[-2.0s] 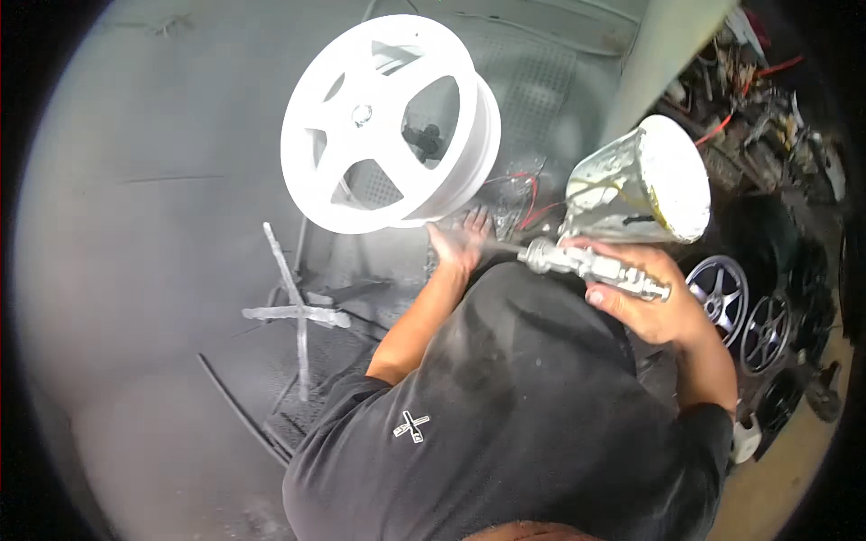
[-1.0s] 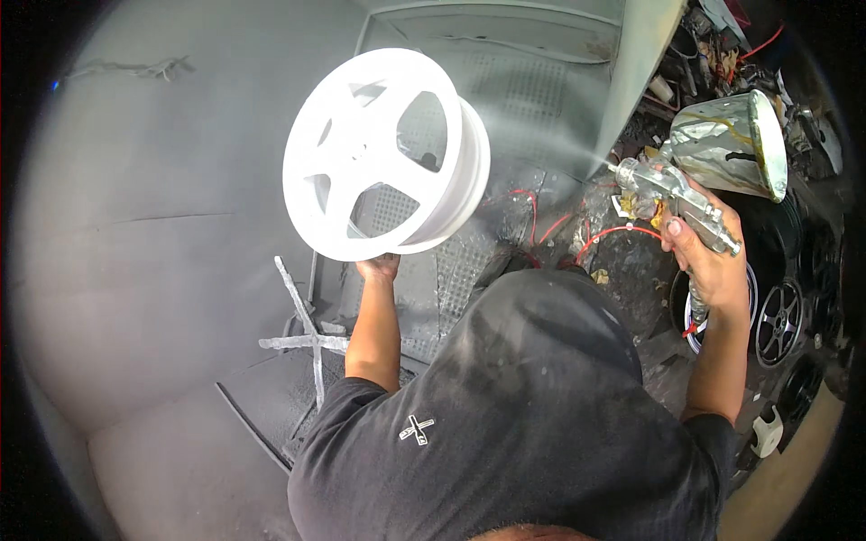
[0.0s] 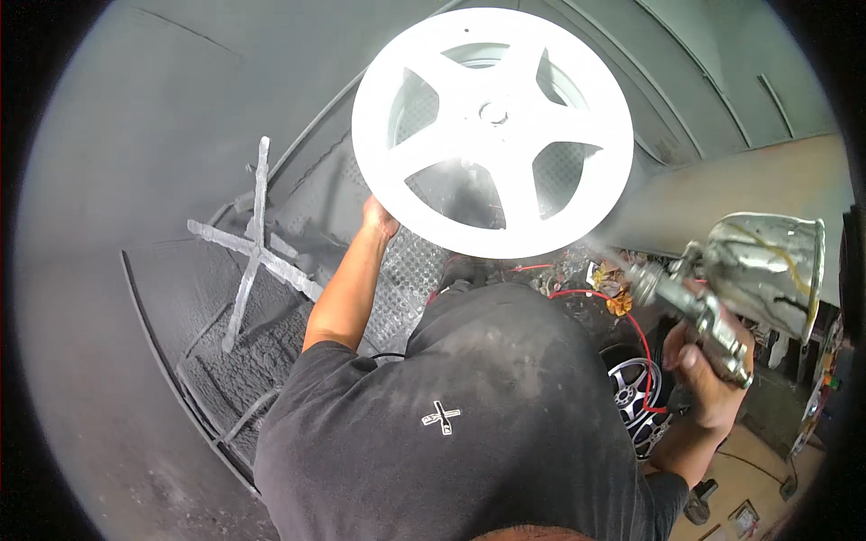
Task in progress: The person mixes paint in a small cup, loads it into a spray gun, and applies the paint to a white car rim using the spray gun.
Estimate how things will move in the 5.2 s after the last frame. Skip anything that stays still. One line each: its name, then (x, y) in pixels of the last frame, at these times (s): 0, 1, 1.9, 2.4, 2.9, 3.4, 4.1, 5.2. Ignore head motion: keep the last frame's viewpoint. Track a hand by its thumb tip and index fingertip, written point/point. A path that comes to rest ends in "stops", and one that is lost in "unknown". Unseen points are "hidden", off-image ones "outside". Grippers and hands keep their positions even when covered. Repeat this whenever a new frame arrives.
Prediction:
metal spray gun with paint cup: (710, 304) (683, 308) (701, 302) (704, 306) (722, 287) (750, 290) (753, 319) (762, 321)
red air hose: (616, 303) (593, 254) (577, 253) (588, 275) (600, 293) (605, 281) (628, 306) (620, 300)
left hand: (386, 179)/(398, 176) (465, 240)/(473, 241) (460, 253)/(471, 246) (449, 222)/(460, 220) (444, 221)/(454, 221) (459, 218)/(469, 221) (477, 272)/(478, 271) (464, 241)/(473, 237)
right hand: (686, 357)/(684, 291) (649, 386)/(650, 305) (653, 364)/(669, 290) (661, 373)/(660, 297) (672, 316)/(691, 253) (716, 309)/(732, 255) (715, 358)/(728, 306) (731, 339)/(749, 289)

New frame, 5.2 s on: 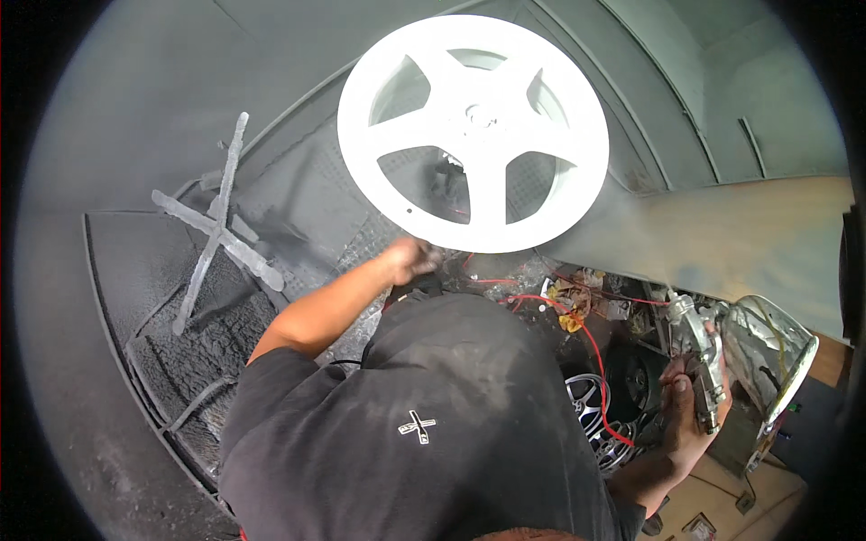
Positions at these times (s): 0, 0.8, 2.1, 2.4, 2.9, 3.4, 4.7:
white five-spoke car rim: (475, 128) (478, 130) (476, 130) (478, 129) (485, 129) (463, 141) (463, 141)
metal spray gun with paint cup: (717, 358) (683, 385) (698, 334) (635, 336) (697, 324) (589, 324) (494, 370)
red air hose: (582, 325) (566, 350) (577, 364) (545, 309) (551, 359) (526, 324) (566, 327)
left hand: (428, 245)/(438, 241) (411, 230)/(418, 228) (427, 256)/(431, 238) (423, 242)/(430, 235) (421, 229)/(431, 234) (351, 266)/(349, 259) (418, 431)/(416, 429)
right hand: (686, 372)/(707, 328) (648, 421)/(663, 373) (660, 367)/(677, 326) (586, 396)/(590, 337) (657, 328)/(677, 301) (559, 329)/(560, 325) (497, 379)/(493, 365)

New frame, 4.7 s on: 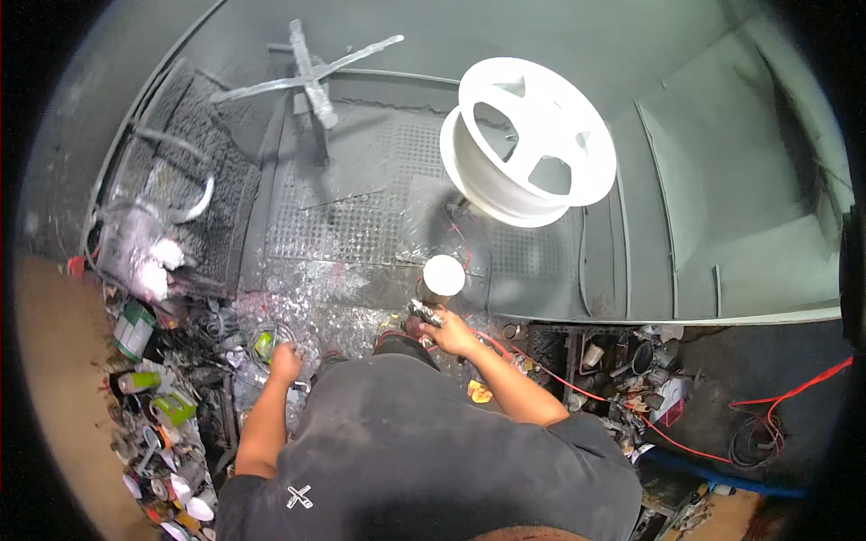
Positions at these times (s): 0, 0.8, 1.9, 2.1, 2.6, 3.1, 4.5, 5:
metal spray gun with paint cup: (432, 299) (185, 240) (129, 191) (133, 203) (135, 198) (110, 228) stops
red air hose: (494, 345) (313, 317) (203, 349) (206, 353) (204, 342) (267, 364) stops
left hand: (301, 352)/(299, 351) (294, 468)/(299, 470) (341, 442)/(349, 446) (310, 460)/(318, 463) (351, 451)/(352, 453) (330, 473)/(334, 475) (286, 443)/(284, 440) (329, 384)/(326, 376)
right hand: (421, 325)/(423, 314) (184, 246)/(189, 246) (115, 203)/(121, 203) (123, 213)/(128, 210) (130, 217)/(142, 217) (148, 306)/(145, 288) (347, 394)/(349, 377) (387, 374)/(384, 357)

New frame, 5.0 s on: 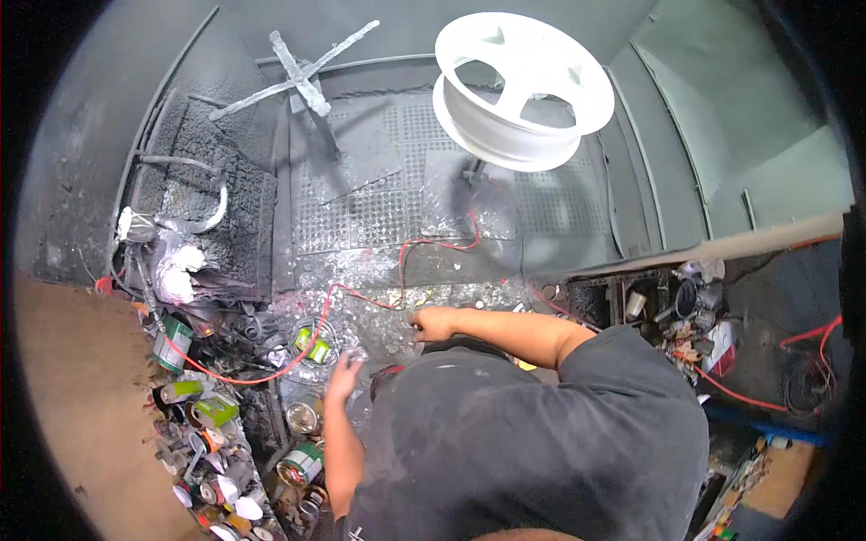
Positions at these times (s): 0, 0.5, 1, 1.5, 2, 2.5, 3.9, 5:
metal spray gun with paint cup: (135, 239) (135, 239) (135, 239) (135, 239) (135, 239) (135, 239) (572, 219) (620, 78)
red air hose: (300, 358) (300, 358) (300, 358) (300, 358) (300, 358) (300, 358) (417, 252) (526, 220)
left hand: (361, 361)/(358, 354) (441, 354)/(440, 342) (406, 313)/(396, 302) (370, 362)/(366, 361) (340, 373)/(338, 373) (171, 316)/(169, 319) (484, 290)/(480, 268) (519, 242)/(531, 242)
right hand: (417, 343)/(414, 327) (485, 329)/(476, 332) (516, 307)/(519, 314) (499, 294)/(505, 287) (490, 295)/(497, 287) (501, 313)/(509, 312) (527, 227)/(560, 215) (588, 184)/(598, 162)

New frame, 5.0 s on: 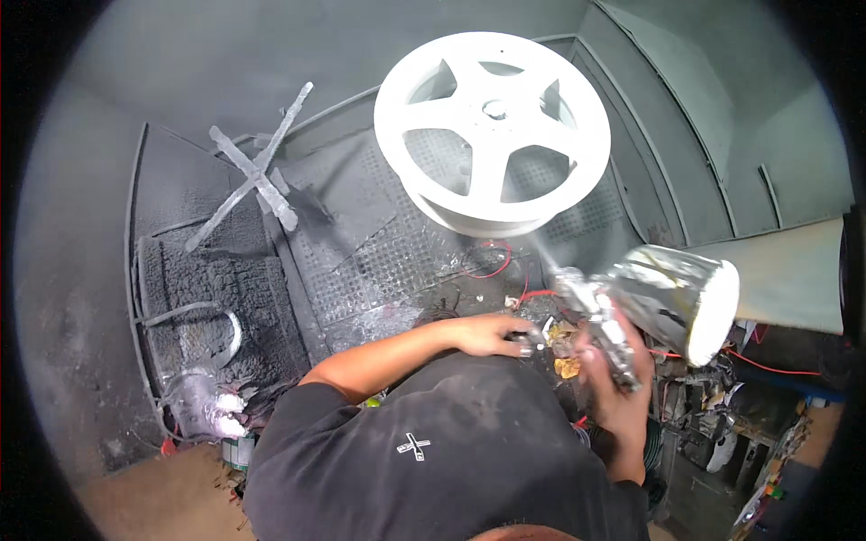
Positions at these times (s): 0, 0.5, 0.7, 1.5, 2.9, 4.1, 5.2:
metal spray gun with paint cup: (625, 314) (644, 221) (670, 273) (693, 297) (607, 133) (527, 66) (525, 60)
red air hose: (534, 293) (484, 271) (488, 270) (515, 280) (602, 342) (587, 285) (590, 286)
left hand: (526, 355)/(539, 340) (575, 345)/(573, 336) (622, 317)/(632, 300) (602, 323)/(598, 319) (610, 286)/(614, 267) (405, 185)/(413, 190) (453, 237)/(456, 247)
right hand: (584, 353)/(599, 302) (609, 317)/(623, 285) (607, 325)/(620, 297) (624, 312)/(629, 279) (592, 209)/(589, 178) (524, 112)/(525, 114) (540, 127)/(538, 118)

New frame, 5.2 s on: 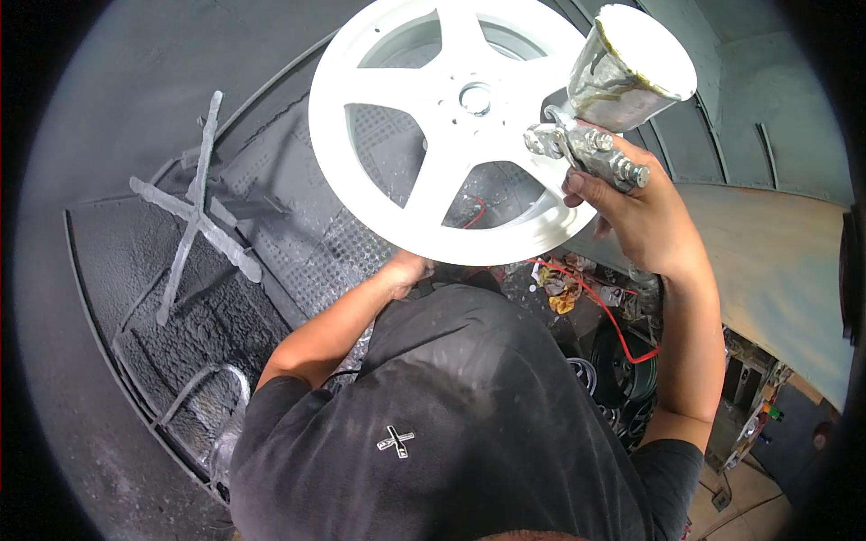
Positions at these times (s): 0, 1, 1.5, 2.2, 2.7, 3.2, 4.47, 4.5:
metal spray gun with paint cup: (598, 124) (599, 112) (606, 93) (580, 49) (568, 48) (569, 43) (594, 118) (597, 116)
red air hose: (605, 308) (608, 314) (602, 313) (587, 306) (585, 302) (586, 305) (598, 305) (598, 305)
left hand: (438, 242)/(442, 247) (391, 211)/(400, 211) (428, 229)/(436, 228) (422, 226)/(431, 226) (378, 204)/(388, 204) (437, 250)/(440, 249) (397, 206)/(408, 206) (405, 211)/(417, 212)
right hand: (575, 179)/(564, 152) (577, 167)/(566, 149) (583, 135)/(577, 134) (555, 89)/(554, 94) (544, 92)/(541, 93) (544, 90)/(543, 90) (572, 175)/(560, 147) (575, 174)/(562, 145)

